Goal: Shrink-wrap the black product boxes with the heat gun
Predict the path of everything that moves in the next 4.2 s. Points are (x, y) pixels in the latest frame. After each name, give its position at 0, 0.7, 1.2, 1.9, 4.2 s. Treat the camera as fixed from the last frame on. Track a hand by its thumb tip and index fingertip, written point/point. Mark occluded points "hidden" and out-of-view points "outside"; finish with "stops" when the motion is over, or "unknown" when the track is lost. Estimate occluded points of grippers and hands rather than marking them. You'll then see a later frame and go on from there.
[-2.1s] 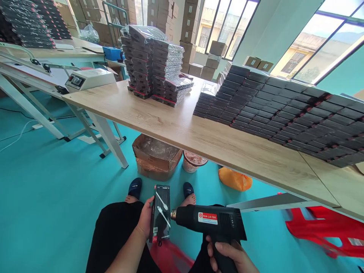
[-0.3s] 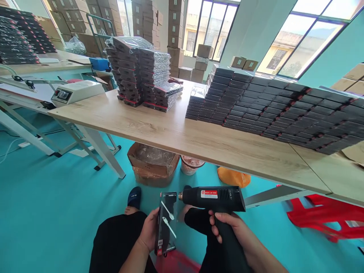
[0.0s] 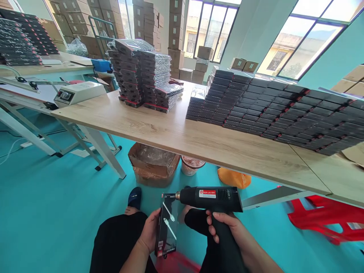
black heat gun: (215, 201) (210, 195) (198, 202) (200, 239) (208, 215)
black cable product box: (167, 224) (166, 225) (166, 225) (162, 218) (156, 209)
right hand: (212, 211)/(207, 213) (202, 209)/(200, 214) (199, 229)/(200, 230) (212, 267)/(213, 266) (198, 235)/(197, 238)

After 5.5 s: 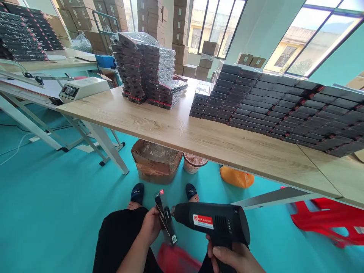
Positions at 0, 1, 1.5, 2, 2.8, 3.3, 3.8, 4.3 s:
black heat gun: hidden (201, 226) (224, 213) (223, 210) (207, 196) (205, 200) (206, 200) (201, 230)
black cable product box: (166, 217) (164, 222) (159, 218) (162, 222) (163, 220) (164, 219) (163, 218) (157, 205)
left hand: (161, 212)/(162, 210) (164, 209)/(164, 207) (157, 202)/(168, 199) (161, 204)/(171, 204) unknown

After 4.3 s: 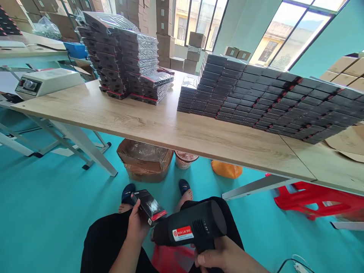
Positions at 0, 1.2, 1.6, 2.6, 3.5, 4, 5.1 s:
black heat gun: (193, 229) (205, 213) (213, 216) (209, 217) (206, 205) (198, 203) (195, 207)
black cable product box: (149, 206) (145, 208) (150, 210) (159, 219) (160, 207) (160, 208) (154, 207)
left hand: (144, 199)/(149, 195) (139, 204)/(142, 197) (143, 212)/(143, 203) (153, 214)/(153, 210) (158, 214)/(163, 204) (157, 213)/(162, 203) (154, 213)/(160, 202)
right hand: (198, 253)/(196, 251) (201, 235)/(197, 230) (214, 238)/(207, 235) (207, 241)/(200, 236) (207, 228)/(202, 223) (198, 224)/(196, 220) (196, 230)/(194, 225)

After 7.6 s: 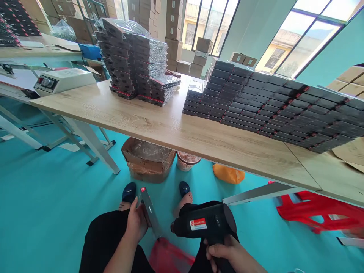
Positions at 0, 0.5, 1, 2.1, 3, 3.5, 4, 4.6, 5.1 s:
black heat gun: (207, 224) (199, 190) (192, 202) (193, 190) (195, 228) (195, 213) (196, 212) (193, 222) (199, 227)
black cable product box: (150, 212) (154, 219) (155, 220) (156, 221) (145, 208) (146, 206) (152, 213) (150, 213) (148, 211)
left hand: (143, 199)/(148, 200) (153, 205)/(156, 200) (153, 203)/(154, 203) (152, 204)/(153, 202) (136, 200)/(143, 196) (138, 201)/(141, 198) (148, 212)/(147, 206) (146, 211)/(143, 208) (143, 211)/(140, 207)
right hand: (209, 249)/(205, 245) (197, 208)/(193, 207) (192, 229)/(190, 224) (191, 221)/(190, 218) (193, 256)/(189, 252) (189, 242)/(189, 243) (197, 241)/(194, 238) (199, 253)/(196, 243) (198, 256)/(196, 254)

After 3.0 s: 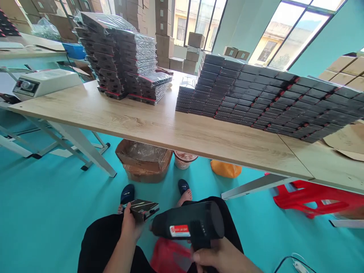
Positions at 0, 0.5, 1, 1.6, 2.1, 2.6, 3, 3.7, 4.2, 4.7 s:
black heat gun: (192, 226) (192, 211) (193, 211) (191, 220) (197, 225) (200, 239) (187, 232) (204, 212) (191, 206) (202, 201)
black cable product box: (143, 209) (144, 208) (151, 214) (148, 214) (146, 212) (144, 215) (140, 220) (155, 209) (153, 211) (157, 209)
left hand: (134, 203)/(140, 198) (135, 204)/(139, 200) (147, 214)/(145, 208) (144, 213)/(141, 210) (141, 213)/(138, 209) (134, 199)/(143, 204) (137, 207)/(141, 207) (157, 213)/(154, 203) (157, 216)/(160, 210) (154, 215)/(157, 208)
right hand: (191, 255)/(187, 251) (187, 241)/(187, 242) (194, 239)/(192, 237) (197, 251)/(194, 241) (196, 254)/(195, 251) outside/(206, 269) (185, 263)/(187, 261) (203, 240)/(198, 234) (193, 231)/(191, 224) (203, 222)/(199, 217)

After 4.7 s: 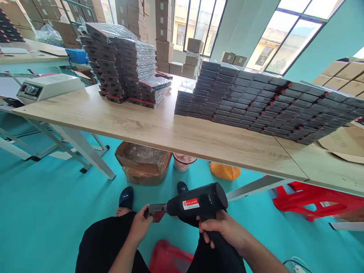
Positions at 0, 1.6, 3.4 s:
black heat gun: (200, 202) (191, 220) (186, 216)
black cable product box: (156, 211) (151, 225) (154, 232)
left hand: (153, 217)/(157, 211) (147, 209)/(147, 203) (151, 214)/(150, 213)
right hand: (202, 223)/(198, 219) (199, 251)/(198, 248) (191, 245)/(188, 238)

